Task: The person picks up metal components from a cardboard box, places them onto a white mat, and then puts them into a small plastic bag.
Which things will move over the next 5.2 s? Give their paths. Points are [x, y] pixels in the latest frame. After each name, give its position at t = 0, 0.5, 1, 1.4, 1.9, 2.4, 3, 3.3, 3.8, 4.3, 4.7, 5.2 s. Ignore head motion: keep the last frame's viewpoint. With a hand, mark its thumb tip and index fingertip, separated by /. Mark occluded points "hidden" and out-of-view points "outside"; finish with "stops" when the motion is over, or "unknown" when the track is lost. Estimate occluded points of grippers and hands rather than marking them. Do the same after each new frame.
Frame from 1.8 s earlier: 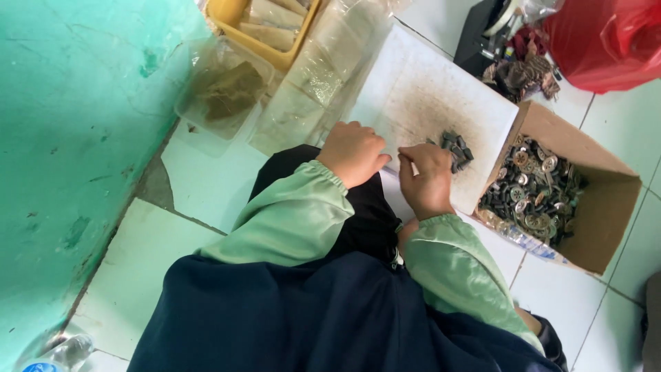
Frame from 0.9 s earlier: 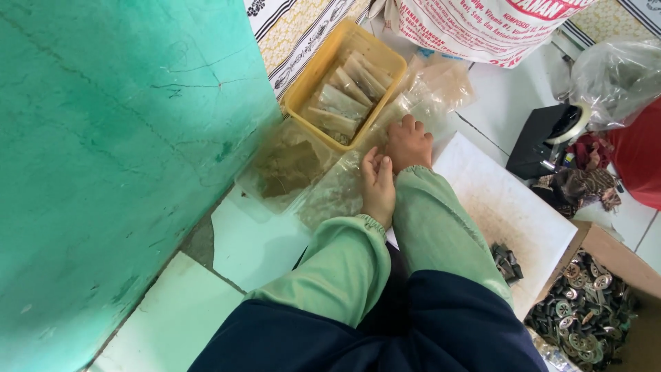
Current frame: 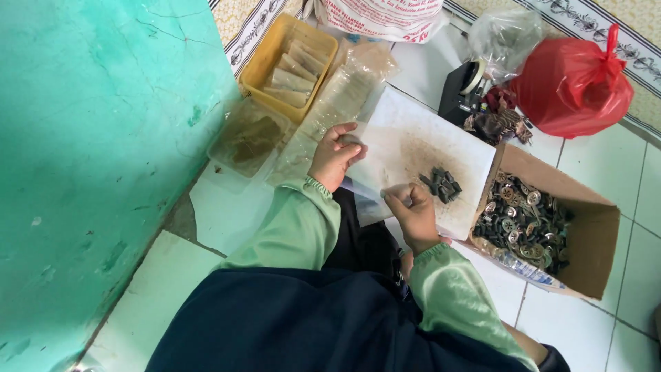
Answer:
small clear plastic bag: [374, 176] [427, 226] [480, 301] [482, 296] [487, 322] [488, 327] [502, 337] [518, 308] [470, 281] [450, 267] [456, 275] [468, 277]
left hand: [361, 147]/[355, 126] [420, 210]/[412, 161] [476, 290]/[492, 264] [476, 286]/[486, 256] [478, 288]/[497, 296] [463, 288]/[466, 297] [507, 321]/[510, 319] [530, 344]/[539, 341] [467, 288]/[488, 294] [447, 263]/[446, 258] [455, 277]/[450, 283] [457, 259]/[451, 273]
right hand: [383, 193]/[398, 200] [431, 268]/[442, 257] [510, 300]/[518, 303] [516, 303]/[536, 293] [521, 319]/[526, 327] [524, 338]/[521, 347] [526, 322]/[528, 333] [540, 323]/[546, 340] [496, 292]/[503, 290] [452, 293]/[454, 287] [484, 284]/[477, 286] [466, 307]/[464, 303]

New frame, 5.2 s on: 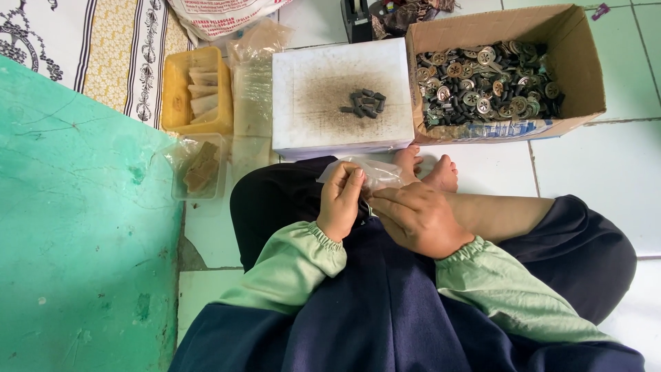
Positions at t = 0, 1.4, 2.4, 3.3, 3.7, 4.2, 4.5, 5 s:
small clear plastic bag: [370, 176] [266, 50] [312, 73] [293, 82] [287, 80] [285, 76] [289, 78] [281, 70]
small dark metal piece: hidden [369, 94] hidden [268, 70] [265, 70] [268, 74] [270, 73] hidden
small dark metal piece: hidden hidden hidden [376, 98] [367, 65] hidden hidden hidden
small dark metal piece: hidden hidden hidden hidden hidden [378, 86] [312, 80] hidden
left hand: [358, 167]/[363, 181] [261, 74]/[269, 57] [315, 90]/[319, 76] [323, 94]/[320, 77] [312, 92]/[311, 72] [292, 83]/[293, 64] [299, 82]/[299, 65] [285, 78]/[280, 55]
right hand: [374, 204]/[368, 201] [376, 103]/[376, 98] [353, 81]/[354, 63] [379, 91]/[382, 88] [369, 66]/[370, 60] [382, 94]/[385, 86] [327, 78]/[321, 62] [373, 114]/[374, 104]

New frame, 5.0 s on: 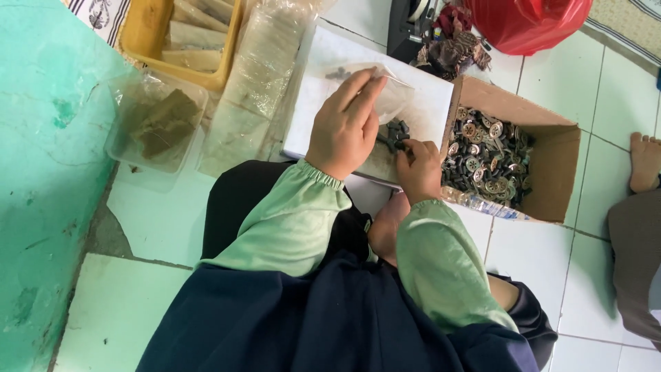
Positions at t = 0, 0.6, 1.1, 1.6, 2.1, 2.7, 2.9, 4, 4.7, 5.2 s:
small clear plastic bag: [372, 91] [362, 98] [370, 103] [374, 104] [417, 92] [371, 134] [378, 146] [388, 142] [427, 137] [398, 139]
small dark metal piece: [403, 147] [402, 112] hidden hidden hidden hidden hidden hidden hidden hidden
small dark metal piece: hidden hidden [393, 146] [425, 129] hidden hidden hidden hidden hidden hidden
small dark metal piece: hidden hidden hidden hidden hidden [427, 128] [405, 122] hidden hidden hidden
small dark metal piece: hidden hidden hidden hidden hidden hidden hidden [393, 127] [430, 124] hidden
left hand: [368, 101]/[383, 77] [375, 107]/[390, 91] [377, 108]/[400, 87] [373, 111]/[395, 94] [386, 87]/[423, 65] [355, 101]/[369, 99] [377, 101]/[399, 91] [368, 123]/[389, 100] [399, 121]/[433, 94] [376, 125]/[396, 100]
right hand: [402, 152]/[405, 140] [412, 117]/[420, 100] [389, 151]/[400, 145] [425, 129]/[431, 121] [415, 135]/[419, 127] [427, 133]/[433, 128] [419, 125]/[432, 113] [391, 136]/[397, 131] [425, 127]/[427, 121] [396, 146]/[406, 139]

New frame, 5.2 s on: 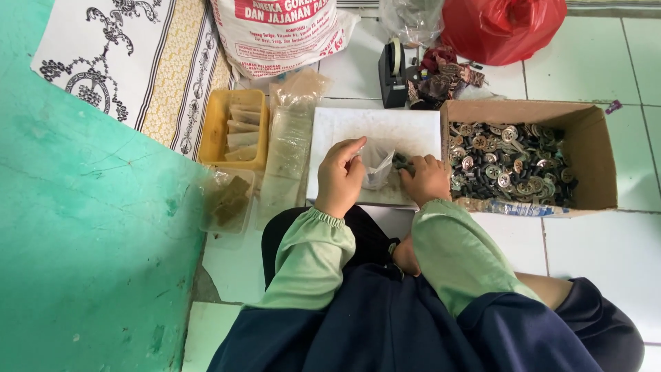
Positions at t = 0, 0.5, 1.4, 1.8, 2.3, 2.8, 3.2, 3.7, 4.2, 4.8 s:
small clear plastic bag: [376, 165] [374, 162] [378, 158] [375, 158] [377, 159] [379, 160] [393, 163] [404, 149] [403, 168] [400, 170]
small dark metal piece: [407, 167] [408, 143] hidden hidden hidden hidden hidden hidden hidden hidden
small dark metal piece: hidden hidden [417, 140] [369, 145] hidden hidden hidden hidden hidden hidden
left hand: [357, 160]/[364, 139] [356, 159]/[363, 139] [357, 161]/[364, 139] [354, 153]/[359, 131] [358, 161]/[364, 139] [361, 161]/[370, 142] [381, 143]/[386, 135] [390, 162]/[396, 159] [396, 222]/[395, 216] [380, 200]/[379, 198]
right hand: [402, 171]/[411, 163] [411, 149]/[415, 145] [419, 148]/[424, 142] [401, 133]/[403, 121] [401, 163]/[404, 157] [392, 148]/[400, 137] [408, 139]/[409, 138] [424, 162]/[426, 155] [416, 215]/[418, 208] [405, 214]/[409, 211]

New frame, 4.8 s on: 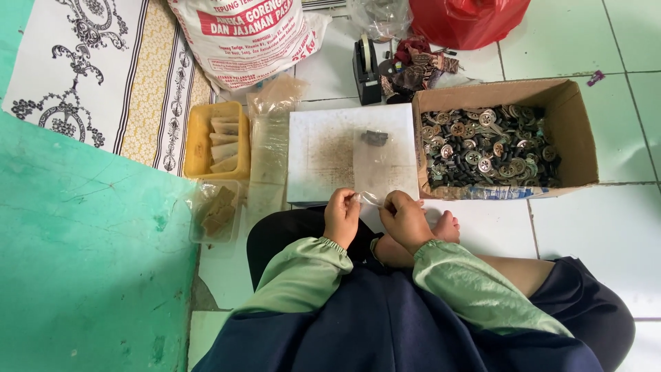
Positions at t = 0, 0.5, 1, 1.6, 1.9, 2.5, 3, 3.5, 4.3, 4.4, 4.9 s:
small clear plastic bag: [373, 165] [374, 201] [379, 155] [369, 159] [372, 165] [372, 166] [375, 169] [375, 175] [375, 179] [377, 180] [374, 175]
left hand: [355, 197]/[354, 195] [362, 186]/[357, 196] [357, 131]/[364, 127] [371, 211]/[372, 209] [372, 217]/[374, 211] [370, 223]/[368, 222] [379, 221]/[375, 222] [372, 224]/[372, 229] [362, 204]/[363, 207] [365, 204]/[364, 207] [369, 209]/[367, 211]
right hand: [383, 208]/[387, 205] [395, 196]/[394, 193] [405, 133]/[398, 132] [404, 214]/[400, 209] [394, 214]/[395, 210] [391, 213]/[393, 209] [404, 207]/[411, 204] [406, 218]/[409, 215] [404, 227]/[406, 223] [399, 229]/[404, 218] [368, 234]/[371, 232]

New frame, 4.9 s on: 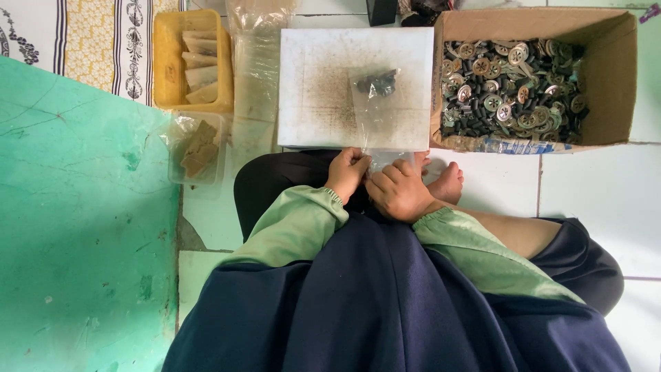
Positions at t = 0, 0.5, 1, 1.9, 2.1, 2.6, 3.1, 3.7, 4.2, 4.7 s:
small clear plastic bag: [379, 119] [382, 130] [379, 128] [377, 108] [376, 106] [381, 102] [384, 105] [386, 107] [392, 111] [390, 103]
left hand: [368, 157]/[366, 160] [367, 158]/[364, 157] [370, 147]/[368, 155] [364, 130]/[357, 98] [367, 131]/[361, 103] [368, 132]/[370, 111] [368, 133]/[373, 114] [355, 139]/[369, 128] [379, 158]/[376, 151] [372, 132]/[369, 130]
right hand: [367, 188]/[371, 186] [426, 144]/[426, 140] [394, 92]/[396, 96] [384, 73]/[381, 60] [382, 71]/[372, 65] [383, 80]/[382, 64] [392, 81]/[403, 56] [414, 158]/[402, 140] [414, 164]/[407, 157] [404, 140]/[411, 128]

